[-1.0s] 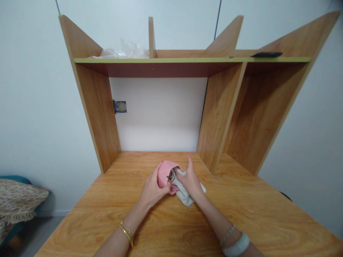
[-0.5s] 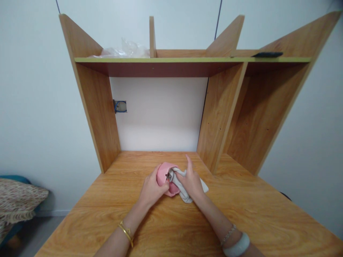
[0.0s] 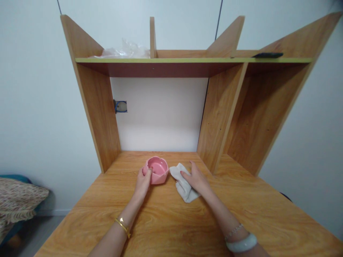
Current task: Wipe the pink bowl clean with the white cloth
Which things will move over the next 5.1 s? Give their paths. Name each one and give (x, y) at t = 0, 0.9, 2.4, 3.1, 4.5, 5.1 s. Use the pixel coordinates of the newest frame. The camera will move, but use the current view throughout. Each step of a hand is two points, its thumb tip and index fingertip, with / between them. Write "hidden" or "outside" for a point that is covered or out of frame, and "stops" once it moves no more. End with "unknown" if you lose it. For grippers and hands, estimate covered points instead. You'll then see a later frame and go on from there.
pink faceted bowl: (156, 171) (159, 165) (200, 170) stops
white cloth: (184, 184) (167, 194) (165, 193) (164, 193) (163, 178) (165, 187)
left hand: (151, 167)/(150, 166) (152, 166)/(149, 162) (157, 172)/(160, 179) (152, 173)/(154, 172) (137, 168)/(129, 160) (148, 177)/(151, 178)
right hand: (183, 172)/(190, 162) (168, 183)/(175, 191) (210, 169)/(207, 161) (211, 169)/(208, 163) (190, 177)/(191, 175) (192, 184)/(193, 181)

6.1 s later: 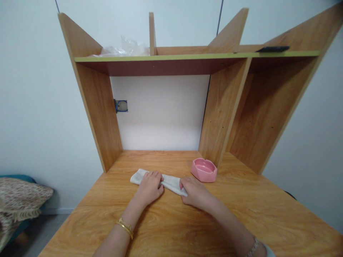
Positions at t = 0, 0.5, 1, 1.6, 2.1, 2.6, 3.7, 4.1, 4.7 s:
white cloth: (165, 182) (168, 177) (169, 185) (168, 185) (169, 184) (179, 191) (202, 199) (217, 193) (218, 192)
left hand: (161, 185)/(162, 184) (161, 174)/(161, 170) (170, 175)/(169, 168) (165, 180)/(165, 177) (166, 181)/(168, 173) (163, 175)/(164, 168) (164, 182)/(164, 179) (161, 182)/(163, 181) (161, 184)/(164, 180)
right hand: (187, 198)/(181, 191) (175, 191)/(172, 181) (167, 187)/(167, 174) (172, 183)/(172, 177) (168, 185)/(170, 178) (182, 183)/(180, 181) (216, 196)/(210, 194) (226, 184)/(221, 181) (191, 176)/(188, 168)

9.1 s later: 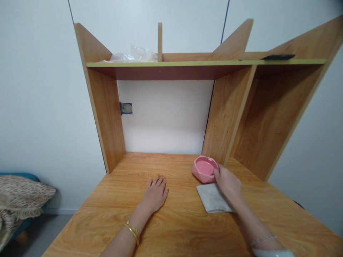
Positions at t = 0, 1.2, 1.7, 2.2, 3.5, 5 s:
pink faceted bowl: (205, 170) (136, 170) (128, 170) hidden (128, 169) (128, 169)
white cloth: (216, 199) (216, 199) (216, 199) (216, 199) (172, 189) (121, 191)
left hand: (169, 189)/(167, 181) (128, 166)/(126, 169) (120, 168)/(123, 175) unknown
right hand: (216, 169)/(214, 168) (186, 180)/(186, 169) (188, 180)/(187, 168) (191, 178)/(187, 169) (180, 203)/(167, 196) (184, 193)/(179, 183)

